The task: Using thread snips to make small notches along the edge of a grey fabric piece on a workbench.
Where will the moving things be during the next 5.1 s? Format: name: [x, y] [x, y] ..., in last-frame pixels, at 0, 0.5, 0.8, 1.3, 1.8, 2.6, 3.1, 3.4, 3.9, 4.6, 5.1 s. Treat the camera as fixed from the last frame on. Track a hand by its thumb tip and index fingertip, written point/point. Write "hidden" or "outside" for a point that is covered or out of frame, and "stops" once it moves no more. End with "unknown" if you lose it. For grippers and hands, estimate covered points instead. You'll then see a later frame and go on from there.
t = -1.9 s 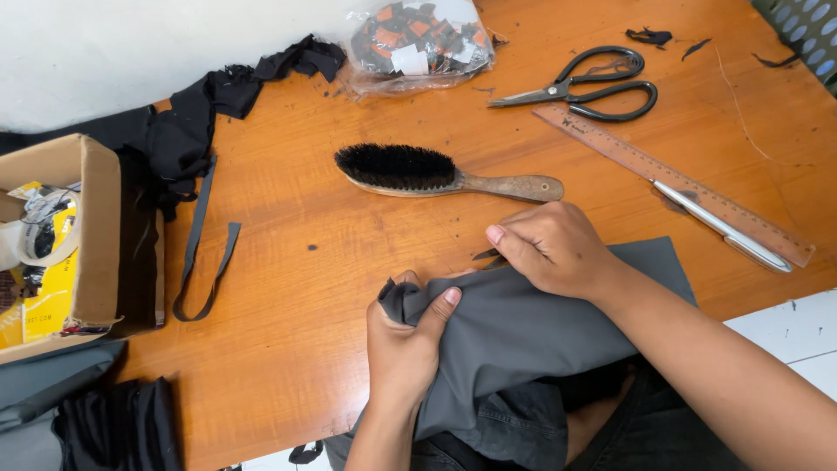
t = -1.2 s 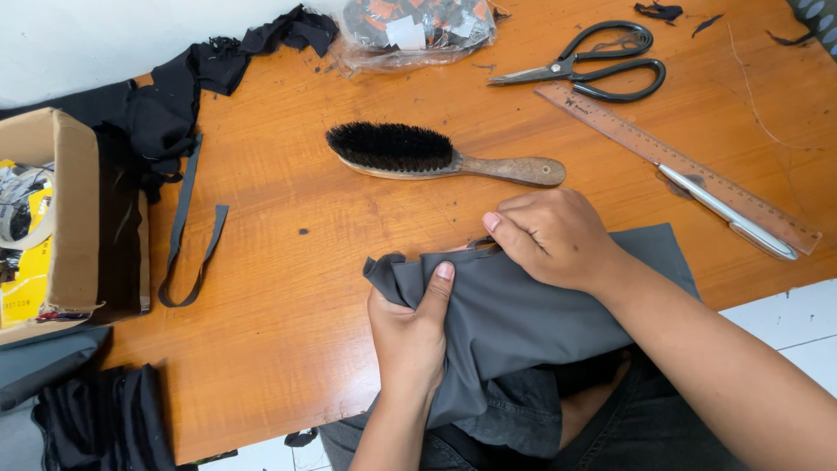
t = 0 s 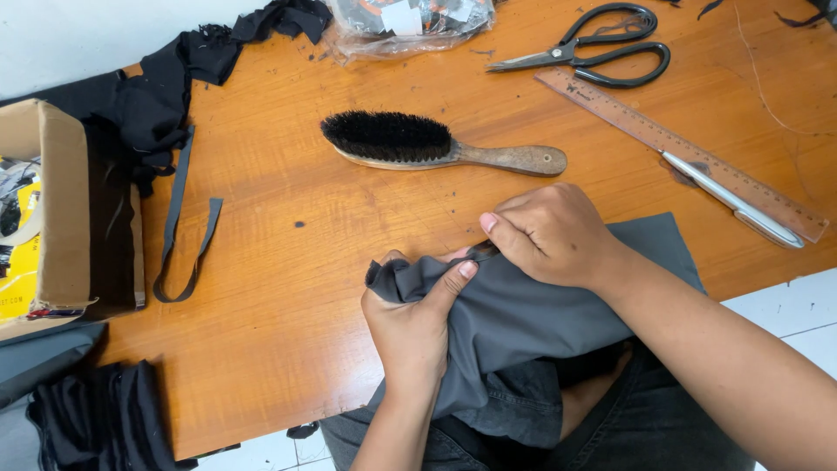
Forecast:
left hand: [472, 261]/[455, 269] [474, 261]/[462, 251] [474, 262]/[464, 253] [477, 260]/[464, 254] [486, 258]/[438, 285] [484, 264]/[438, 278] [472, 264]/[424, 276] [476, 261]/[426, 282] [479, 259]/[428, 286] stops

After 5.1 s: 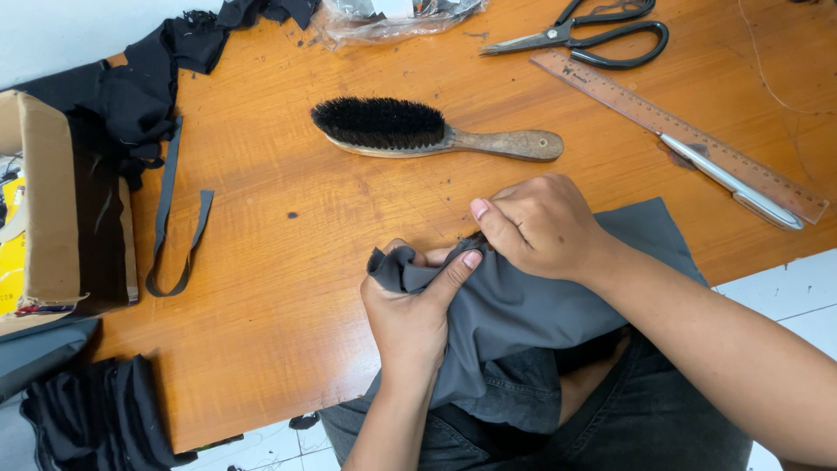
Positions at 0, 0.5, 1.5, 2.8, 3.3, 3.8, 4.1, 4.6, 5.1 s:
left hand: [477, 250]/[428, 272] [475, 252]/[424, 260] [468, 249]/[417, 234] [471, 252]/[420, 239] [472, 251]/[421, 242] [476, 253]/[425, 245] [475, 253]/[439, 244] [459, 248]/[440, 244] [470, 248]/[447, 248]

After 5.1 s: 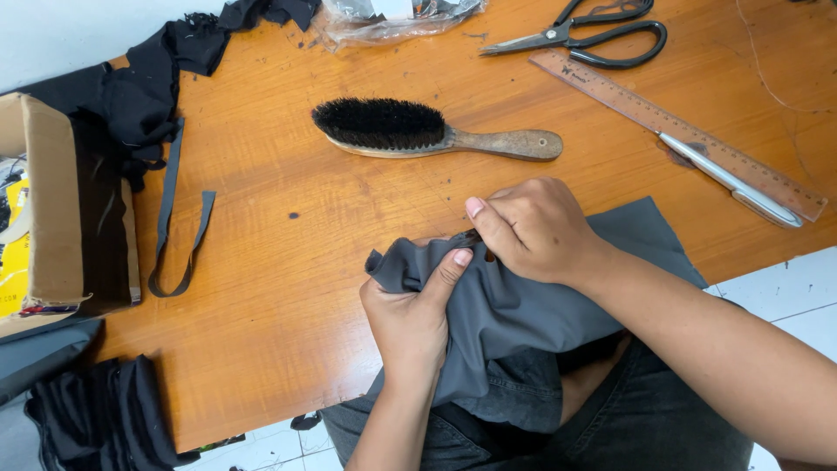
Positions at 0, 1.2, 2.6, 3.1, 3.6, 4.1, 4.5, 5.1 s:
left hand: [471, 247]/[448, 246] [465, 248]/[448, 245] [476, 247]/[456, 246] [478, 248]/[455, 245] [454, 249]/[447, 264] [459, 249]/[453, 266] [458, 242]/[452, 252] [462, 245]/[454, 245]

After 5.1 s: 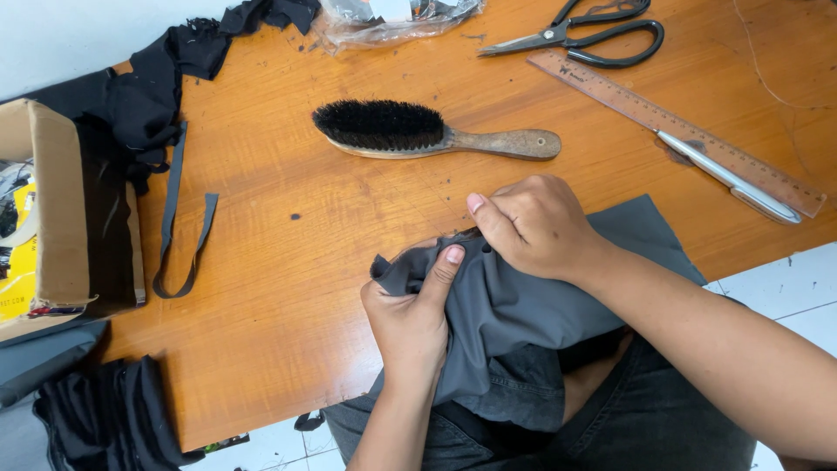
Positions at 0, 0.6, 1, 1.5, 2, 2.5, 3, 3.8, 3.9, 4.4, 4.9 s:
left hand: [462, 243]/[453, 244] [468, 242]/[458, 256] [473, 239]/[460, 262] [461, 239]/[450, 251] [470, 239]/[456, 250] [470, 240]/[459, 251] [467, 237]/[456, 248] [471, 238]/[459, 249] [471, 238]/[460, 250] [477, 237]/[462, 251] [462, 239]/[456, 253]

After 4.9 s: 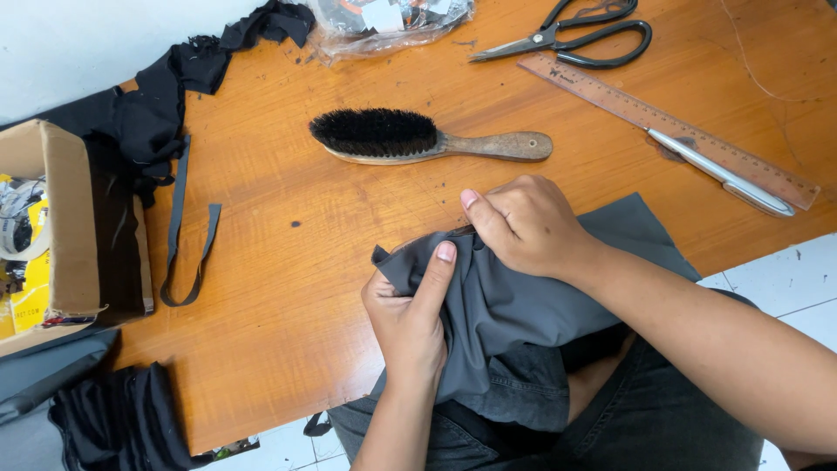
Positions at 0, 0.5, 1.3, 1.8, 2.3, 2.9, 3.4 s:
left hand: [453, 240]/[448, 254] [454, 238]/[448, 235] [459, 237]/[455, 242] [462, 238]/[459, 242] [464, 239]/[462, 247] [467, 242]/[460, 246] [466, 258]/[460, 265]

